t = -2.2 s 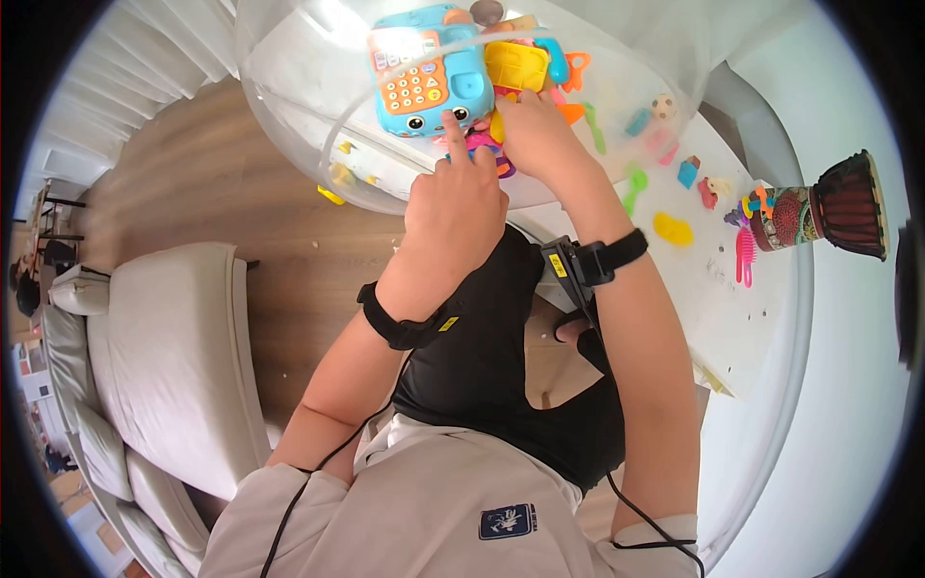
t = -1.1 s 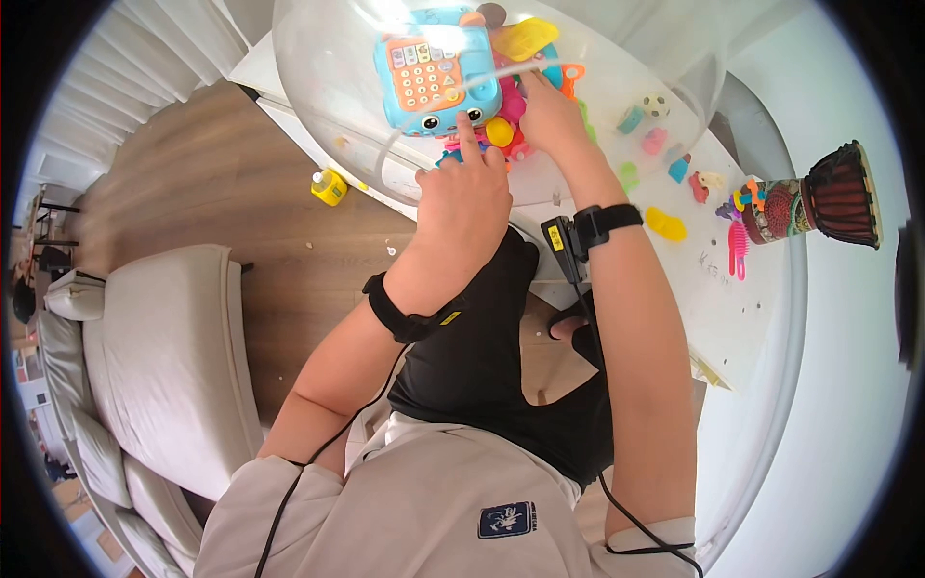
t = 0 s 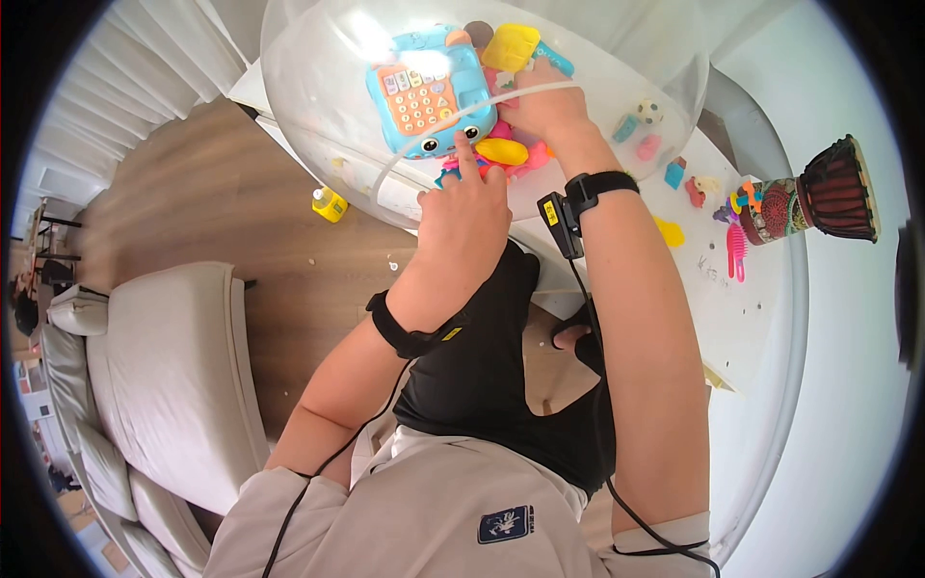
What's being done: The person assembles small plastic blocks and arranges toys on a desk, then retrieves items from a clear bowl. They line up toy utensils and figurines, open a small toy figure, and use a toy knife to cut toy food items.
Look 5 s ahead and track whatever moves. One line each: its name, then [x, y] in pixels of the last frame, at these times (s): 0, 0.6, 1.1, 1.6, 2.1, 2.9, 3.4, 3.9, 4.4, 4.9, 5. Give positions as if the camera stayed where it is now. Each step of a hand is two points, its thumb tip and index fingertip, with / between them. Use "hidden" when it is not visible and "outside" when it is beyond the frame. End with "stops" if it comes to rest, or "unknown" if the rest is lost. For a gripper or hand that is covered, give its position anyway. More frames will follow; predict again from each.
large clear plastic bowl: [484, 94] [489, 93] [490, 93] [492, 89] [488, 88] [487, 88] [487, 91] [482, 92] [479, 92] [481, 65] [482, 59]
yellow toy tray: [510, 48] [511, 49] [514, 57] [531, 39] [532, 37] [533, 38] [538, 35] [539, 55] [549, 61] [534, 65] [533, 61]
right hand: [501, 109]/[512, 85] [502, 108]/[509, 68] [495, 92]/[492, 68] [507, 58]/[515, 59] [511, 36]/[509, 45] [516, 49]/[514, 55] [524, 72]/[535, 51] [504, 102]/[508, 81] [493, 85]/[505, 71] [484, 79]/[491, 83] [489, 78]/[493, 83]

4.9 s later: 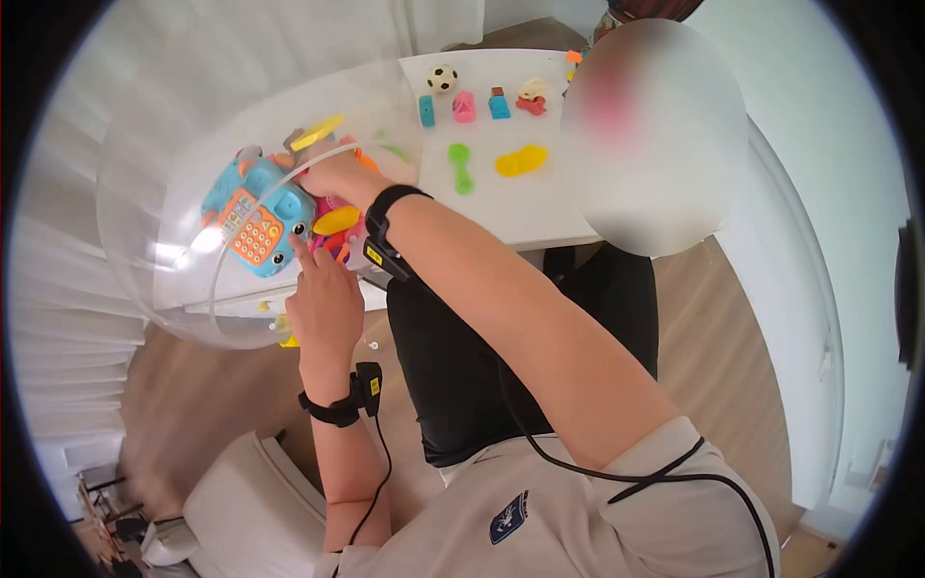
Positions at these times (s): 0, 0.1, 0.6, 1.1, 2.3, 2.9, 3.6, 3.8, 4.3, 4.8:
large clear plastic bowl: [263, 185] [260, 181] [240, 182] [219, 205] [230, 202] [243, 182] [246, 196] [248, 198] [255, 211] [261, 210]
blue toy telephone car: [262, 217] [262, 217] [262, 217] [262, 217] [262, 217] [262, 217] [218, 180] [214, 181] [218, 200] [218, 200]
yellow toy tray: [318, 133] [316, 130] [309, 176] stops
small pink toy cupcake: hidden hidden [282, 213] [413, 106] [389, 113] stops
left hand: [339, 271]/[322, 263] [338, 269]/[322, 265] [319, 270]/[302, 259] [300, 258]/[289, 263] [298, 267]/[289, 263] [302, 227]/[302, 219] [268, 232]/[267, 234] [265, 231]/[264, 230] [307, 196]/[297, 204] [296, 236]/[287, 237]
right hand: [291, 177]/[302, 173] [296, 172]/[304, 171] [291, 227]/[290, 208] [410, 101]/[410, 96] [321, 265]/[313, 256] [369, 237]/[346, 239] [354, 258]/[335, 257] [359, 259]/[325, 258] [363, 270]/[327, 266] [372, 270]/[336, 264]

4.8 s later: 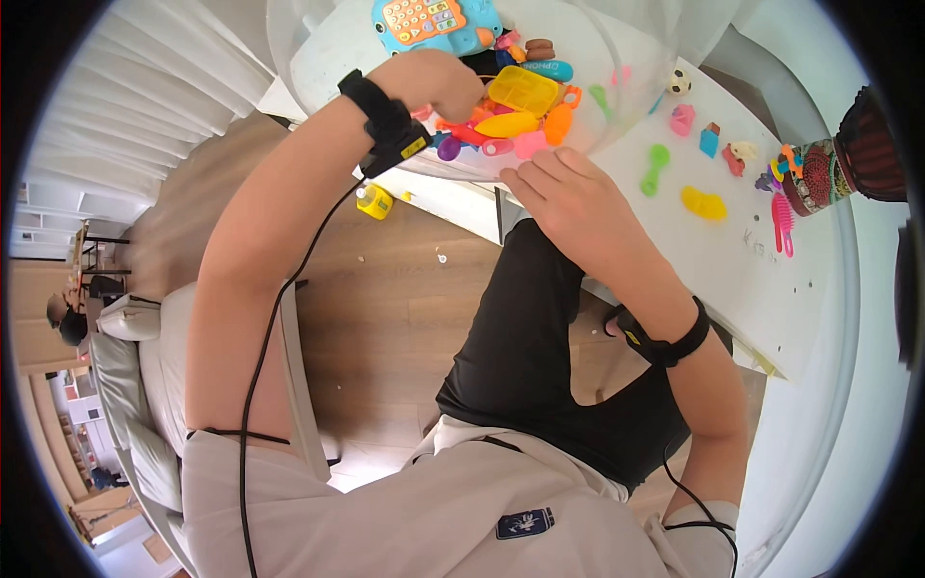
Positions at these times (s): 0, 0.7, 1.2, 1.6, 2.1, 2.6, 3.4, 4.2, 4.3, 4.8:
large clear plastic bowl: [470, 66] [473, 57] [474, 56] [469, 56] [475, 63] [476, 68] [475, 51] [464, 48] [465, 48] [476, 46]
blue toy telephone car: [437, 25] [437, 25] [437, 25] [437, 25] [437, 25] [448, 83] [453, 40] [444, 50] stops
flat orange plastic toy: hidden hidden hidden hidden hidden hidden [486, 105] [511, 108] [512, 110] [488, 85]
yellow toy mango: [506, 124] [506, 124] [506, 124] [532, 95] [513, 103] [543, 119] stops
left hand: [471, 117]/[457, 111] [465, 135]/[472, 119] [498, 157]/[517, 142] [509, 141]/[514, 113] [513, 173]/[515, 146] [516, 155]/[507, 145] [484, 110]/[495, 102] [508, 107]/[492, 120] [507, 116]/[490, 125] [485, 88]/[501, 90]
right hand: [544, 202]/[514, 171] [550, 197]/[529, 175] [553, 204]/[536, 184] [547, 208]/[527, 184] [560, 206]/[549, 189] [561, 208]/[547, 187] [537, 196]/[522, 174] [543, 193]/[536, 187] stops

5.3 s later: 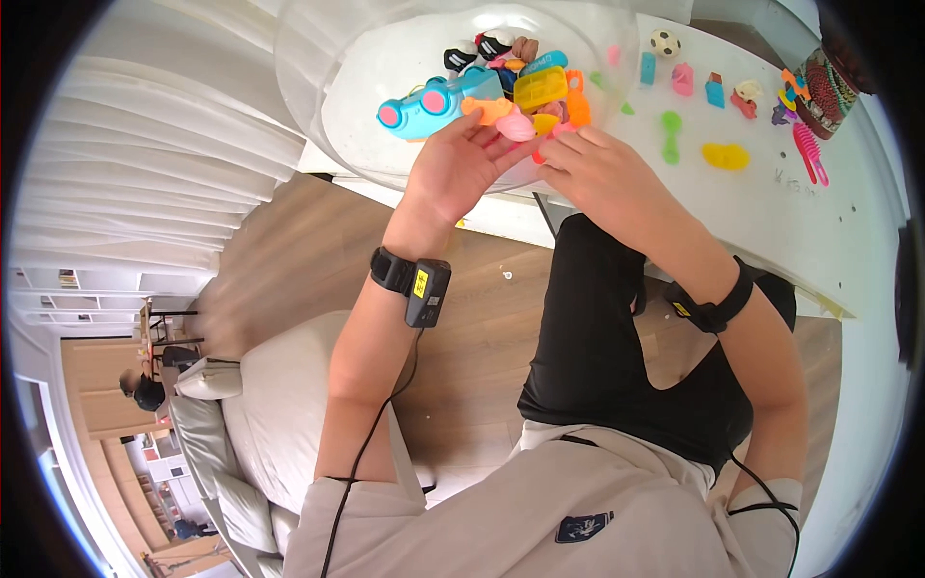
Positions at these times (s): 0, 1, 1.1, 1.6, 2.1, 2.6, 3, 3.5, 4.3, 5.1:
large clear plastic bowl: [455, 78] [456, 78] [454, 80] [456, 84] [452, 88] [457, 93] [461, 91] [451, 97] [469, 84] [471, 87]
flat orange plastic toy: [487, 108] [463, 114] [445, 102] [442, 49] [562, 140] [524, 151] [550, 141] [539, 138] [554, 139] [548, 157]
pink toy spoon: [515, 126] [502, 111] [486, 97] [531, 165] stops
left hand: [477, 110]/[501, 104] [449, 113]/[480, 98] [436, 106]/[462, 90] [442, 60]/[442, 54] [558, 146]/[557, 135] [512, 159]/[508, 156] [537, 150]/[539, 143] [527, 148]/[527, 135] [546, 147]/[543, 134] [546, 165]/[546, 147]
right hand: [567, 181]/[560, 175] [568, 178]/[568, 172] [570, 179]/[566, 171] [577, 184]/[558, 172] [579, 189]/[568, 181] [583, 194]/[569, 183] [577, 197]/[557, 180] [577, 198]/[560, 186] [580, 199]/[563, 184] [587, 198]/[575, 185]

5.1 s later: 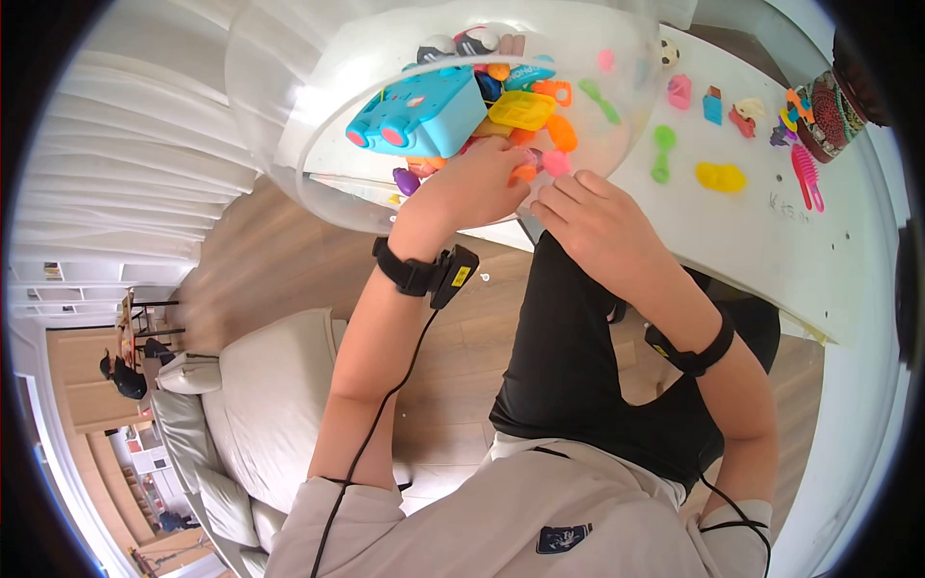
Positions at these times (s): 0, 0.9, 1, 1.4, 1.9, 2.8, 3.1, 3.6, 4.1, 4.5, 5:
large clear plastic bowl: [442, 98] [432, 107] [434, 108] [426, 120] [438, 121] [441, 116] [441, 120] [438, 121] [408, 131] [418, 124] [439, 122]
flat orange plastic toy: [525, 173] [485, 209] [479, 223] [494, 246] [511, 238] [516, 241] [520, 241] [515, 242] [506, 235] stops
purple and teal toy watch: hidden [503, 162] [503, 162] [503, 162] [503, 162] [500, 155] [490, 148] [469, 144] [422, 173] [446, 151] [469, 144]
left hand: [522, 182]/[523, 162] [479, 220]/[488, 181] [471, 228]/[478, 190] [477, 253]/[481, 226] [491, 254]/[490, 238] [492, 256]/[485, 242] [495, 257]/[488, 242] [489, 255]/[476, 249] [488, 250]/[475, 240] [489, 249]/[482, 233] [490, 254]/[487, 232]
right hand: [563, 224]/[550, 209] [560, 228]/[546, 212] [559, 228]/[544, 213] [562, 229]/[545, 212] [533, 172]/[530, 166] [512, 152]/[526, 147] [507, 133]/[518, 133] [489, 141]/[494, 135] [472, 173]/[468, 145] [489, 160]/[490, 127] [506, 167]/[520, 142]

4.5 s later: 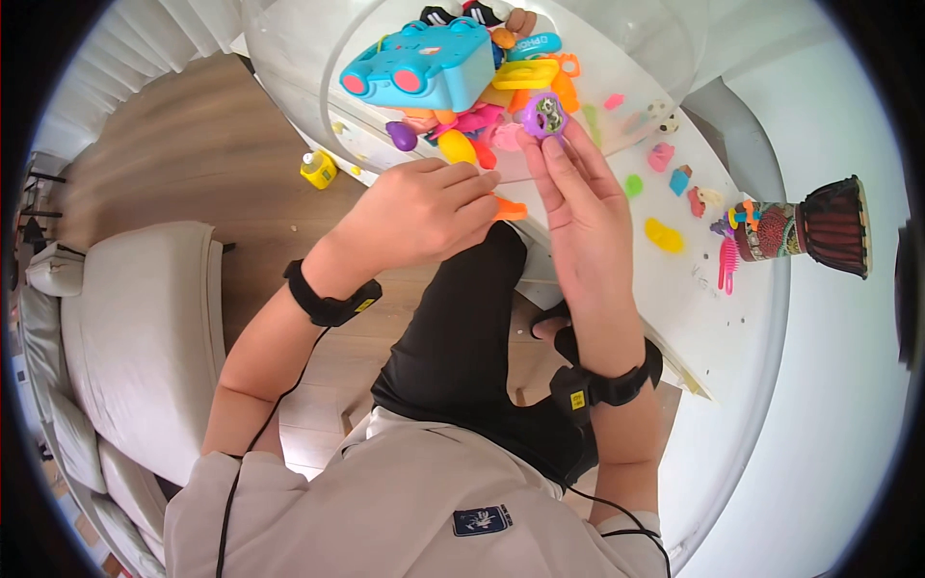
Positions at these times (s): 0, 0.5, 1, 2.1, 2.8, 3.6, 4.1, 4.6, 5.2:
large clear plastic bowl: [477, 66] [495, 77] [489, 76] [458, 24] outside outside outside outside outside
blue toy telephone car: [421, 66] [421, 66] [421, 66] [421, 66] [421, 66] [421, 66] [421, 66] outside outside
flat orange plastic toy: [510, 210] [502, 212] [502, 216] [473, 157] [456, 43] [450, 9] [436, 0] [412, 52] [412, 52]
purple and teal toy watch: [545, 116] [557, 121] [492, 27] stops
left hand: [478, 219]/[483, 201] [473, 224]/[486, 202] [474, 227]/[488, 202] [448, 159]/[462, 140] [446, 60]/[450, 45] [440, 12]/[465, 15] outside [428, 27]/[424, 21] [421, 4]/outside
right hand: [557, 143]/[554, 112] [558, 155]/[558, 137] [575, 153]/[561, 131] [547, 108]/[609, 84] [517, 38]/[591, 31] [524, 4]/[587, 4] [513, 54]/[578, 38] [512, 65]/[575, 45] [508, 62]/[574, 41]

